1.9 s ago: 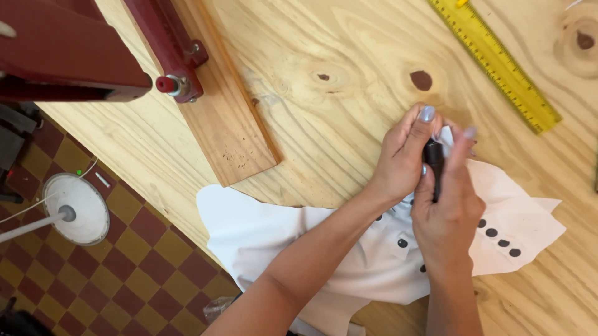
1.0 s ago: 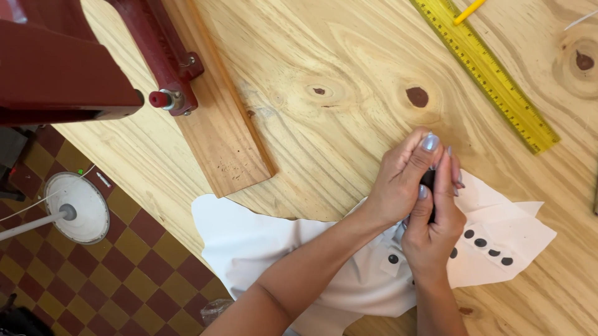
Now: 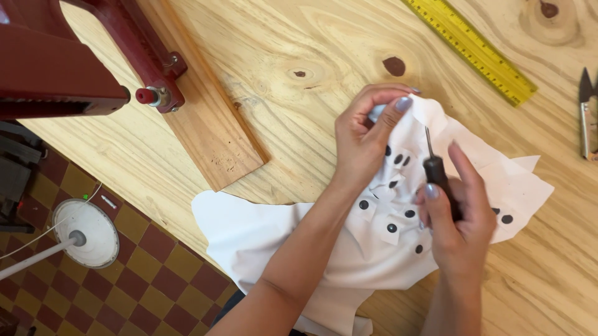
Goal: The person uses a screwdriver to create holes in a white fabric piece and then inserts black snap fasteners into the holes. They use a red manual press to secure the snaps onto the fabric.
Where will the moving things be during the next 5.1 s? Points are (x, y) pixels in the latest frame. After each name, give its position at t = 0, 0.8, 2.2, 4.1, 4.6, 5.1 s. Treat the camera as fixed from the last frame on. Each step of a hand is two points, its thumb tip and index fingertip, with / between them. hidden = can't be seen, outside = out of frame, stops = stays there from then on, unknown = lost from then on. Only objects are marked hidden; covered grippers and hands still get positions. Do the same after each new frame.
white fabric piece with black snaps: (388, 229) (388, 206) (388, 199) (378, 195) (368, 199) (365, 201)
black-handled awl (screwdriver): (436, 177) (590, 225) (589, 209) hidden hidden hidden
left hand: (408, 99)/(411, 98) (360, 83)/(354, 58) (374, 87)/(360, 54) (369, 83)/(378, 77) (358, 96)/(373, 91) (358, 98)/(371, 101)
right hand: (434, 185)/(454, 147) (576, 201)/(597, 190) (566, 184)/(574, 173) (499, 42)/(506, 32) (390, 103)/(391, 108) (387, 104)/(391, 102)

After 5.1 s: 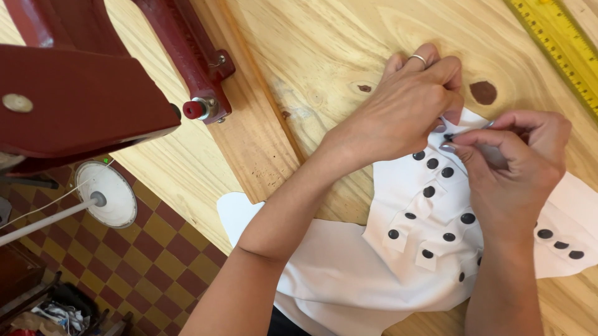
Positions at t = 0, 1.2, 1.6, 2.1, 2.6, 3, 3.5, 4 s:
white fabric piece with black snaps: (416, 238) (420, 237) (424, 237) (430, 236) (428, 239) (429, 240) (429, 246) (423, 246)
left hand: (423, 119)/(441, 127) (444, 118)/(444, 137) (448, 114)/(439, 141) (465, 124)/(456, 142) (464, 124)/(449, 142) (464, 140)/(453, 146) (469, 156)/(454, 174) (444, 140)/(443, 145)
right hand: (456, 130)/(465, 131) (462, 133)/(455, 144) (459, 133)/(458, 149) (463, 135)/(457, 145) (465, 138)/(458, 143) (475, 138)/(459, 151) (477, 151)/(469, 152) (468, 152)/(457, 153)

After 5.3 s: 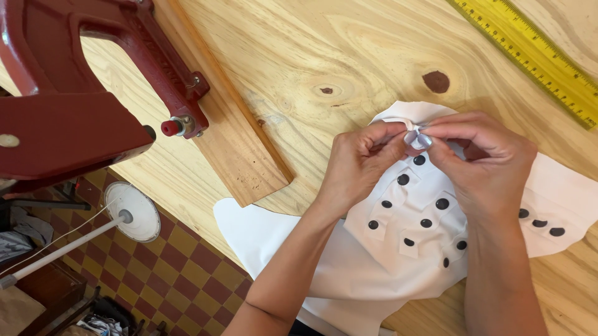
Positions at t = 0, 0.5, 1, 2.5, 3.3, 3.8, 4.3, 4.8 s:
left hand: (412, 140)/(418, 134) (411, 142)/(418, 136) (408, 140)/(416, 132) (402, 141)/(410, 141) (405, 141)/(409, 138) (403, 143)/(408, 142) (404, 145)/(411, 144) (402, 138)/(407, 140)

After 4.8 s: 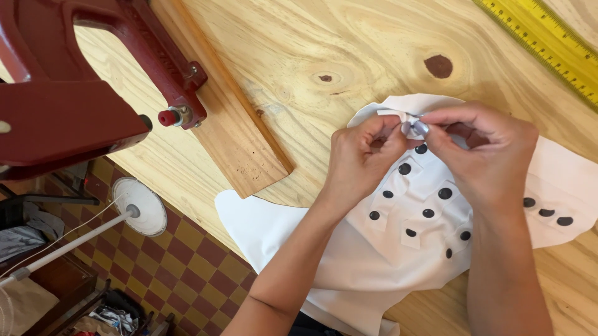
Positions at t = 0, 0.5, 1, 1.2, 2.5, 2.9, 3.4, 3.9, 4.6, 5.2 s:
left hand: (405, 131)/(411, 132) (406, 121)/(412, 136) (403, 124)/(403, 102) (396, 106)/(406, 101) (388, 102)/(390, 107) (386, 99)/(386, 106) (385, 105)/(388, 113) (387, 124)/(390, 151) (408, 129)/(404, 149) (403, 137)/(408, 152)
right hand: (426, 123)/(426, 115) (400, 127)/(420, 115) (430, 119)/(432, 125) (406, 129)/(408, 138) (413, 123)/(411, 131) (418, 125)/(414, 132) (413, 127)/(431, 106) (419, 117)/(409, 129) (422, 129)/(426, 117) (421, 133)/(425, 122)

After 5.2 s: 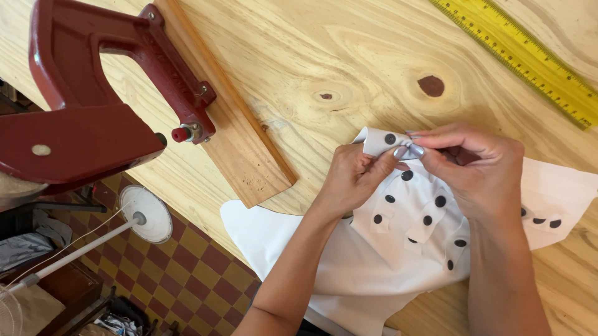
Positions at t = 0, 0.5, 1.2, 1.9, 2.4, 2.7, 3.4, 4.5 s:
white fabric piece with black snaps: (397, 233) (410, 236) (429, 232) (464, 188) (471, 190) (467, 193) (468, 200) (392, 232)
black snap socket: hidden hidden hidden hidden hidden hidden outside (413, 140)
left hand: (400, 154)/(406, 167) (390, 149)/(387, 167) (391, 153)/(367, 177) (395, 143)/(390, 145) (401, 144)/(388, 153) (403, 146)/(390, 152) (403, 149)/(396, 152) (401, 143)/(382, 166)
right hand: (417, 151)/(420, 140) (418, 147)/(418, 128) outside outside outside outside outside (419, 134)/(411, 148)

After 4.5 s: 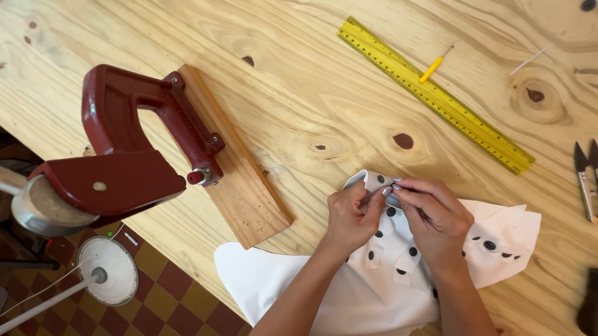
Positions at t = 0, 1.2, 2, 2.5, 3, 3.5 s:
white fabric piece with black snaps: (383, 271) (386, 279) outside (243, 320) (252, 314) (244, 319)
left hand: (384, 190)/(369, 210) (379, 189)/(368, 199) outside/(254, 322) (203, 230)/(201, 217) (228, 202)/(222, 187) (222, 197)/(212, 183)
right hand: (398, 183)/(393, 194) (403, 186)/(400, 177) outside (272, 187)/(250, 183) (272, 167)/(263, 164) (261, 157)/(266, 158)

